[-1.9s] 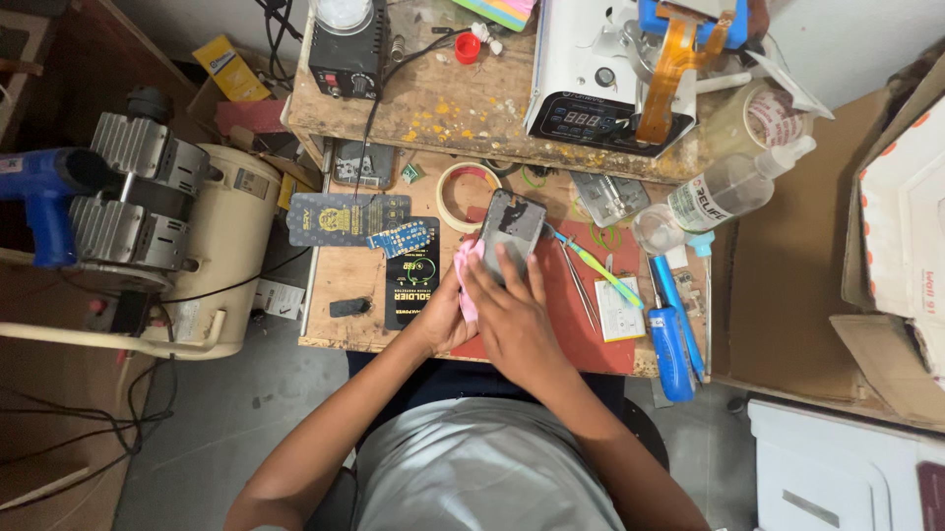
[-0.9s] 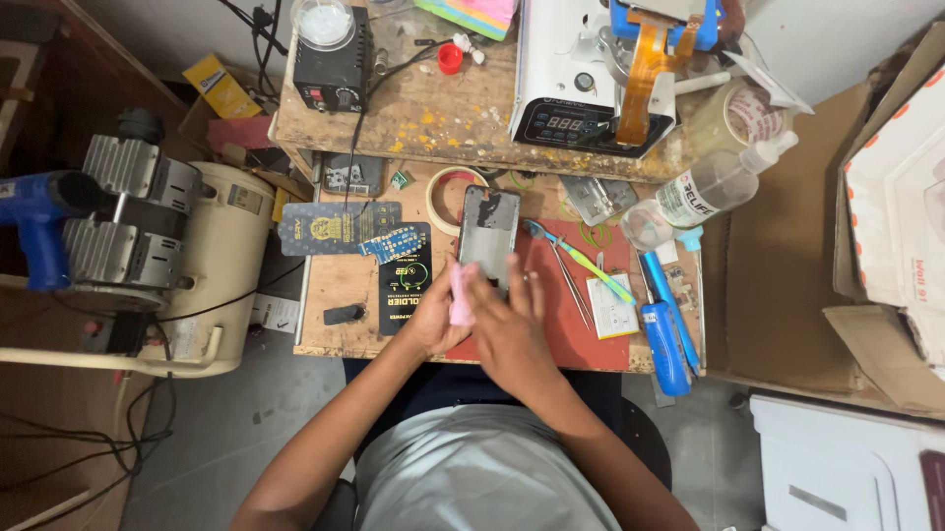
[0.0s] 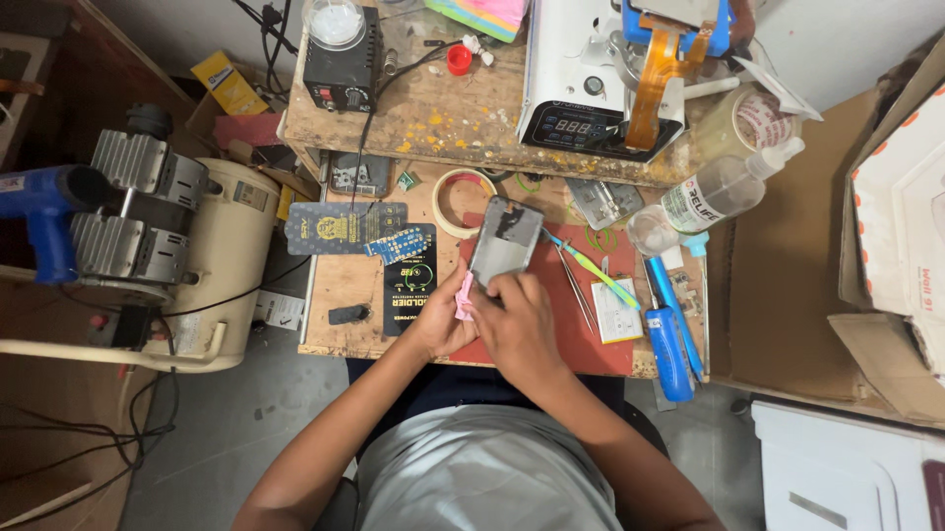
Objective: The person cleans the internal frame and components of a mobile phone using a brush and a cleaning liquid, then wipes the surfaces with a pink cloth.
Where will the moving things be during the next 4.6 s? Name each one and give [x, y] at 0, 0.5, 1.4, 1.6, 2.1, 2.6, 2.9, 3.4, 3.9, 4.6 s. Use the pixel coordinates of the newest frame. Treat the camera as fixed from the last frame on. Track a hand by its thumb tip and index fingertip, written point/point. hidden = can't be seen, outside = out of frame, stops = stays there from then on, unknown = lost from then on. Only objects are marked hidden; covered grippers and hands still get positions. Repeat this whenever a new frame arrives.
phone frame: [501, 254] [508, 263] [510, 258] [506, 245] [497, 251] [489, 287] stops
pink cloth: [465, 296] [475, 286] [573, 249] [533, 263] [504, 282] [511, 293] [483, 298] [500, 280] [517, 256] [480, 300]
left hand: [459, 257]/[481, 275] [466, 265]/[502, 275] [492, 300]/[496, 249] [491, 294]/[485, 238] [430, 259]/[495, 245] [459, 269]/[499, 254] [468, 268]/[503, 253] [470, 271]/[505, 255] [468, 284]/[493, 271] [472, 280]/[501, 253]
right hand: [473, 314]/[470, 294] [492, 287]/[495, 276] [580, 253]/[580, 238] [544, 276]/[549, 257] [519, 295]/[512, 280] [531, 299]/[522, 290] [491, 316]/[485, 304] [511, 296]/[504, 280] [515, 272]/[512, 261] [496, 315]/[486, 299]

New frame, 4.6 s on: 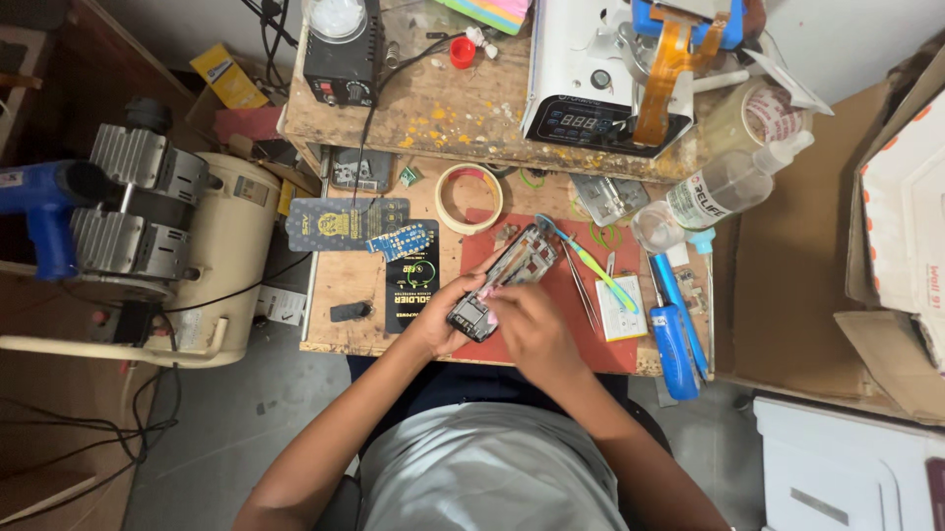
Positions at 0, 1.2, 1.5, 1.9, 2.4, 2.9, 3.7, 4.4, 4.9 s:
phone frame: [503, 282] [496, 274] [497, 273] [508, 278] [535, 297] [514, 287] stops
pink cloth: [487, 299] [532, 318] stops
small thin metal blade: [610, 261] [610, 261] [621, 263] [626, 267] [646, 252] [543, 252] [524, 259] [522, 256] [518, 253]
left hand: [480, 277]/[509, 251] [462, 261]/[511, 254] [461, 262]/[511, 260] [481, 290]/[523, 258] [509, 322]/[546, 274] [498, 303]/[531, 267] [500, 313]/[527, 281] [502, 316]/[527, 273] [501, 313]/[526, 272]
right hand: [503, 314]/[493, 298] [603, 282]/[596, 266] [616, 263]/[629, 269] [617, 267]/[631, 271] [659, 257]/[663, 254] [551, 250]/[554, 236] [532, 256]/[530, 247] stops

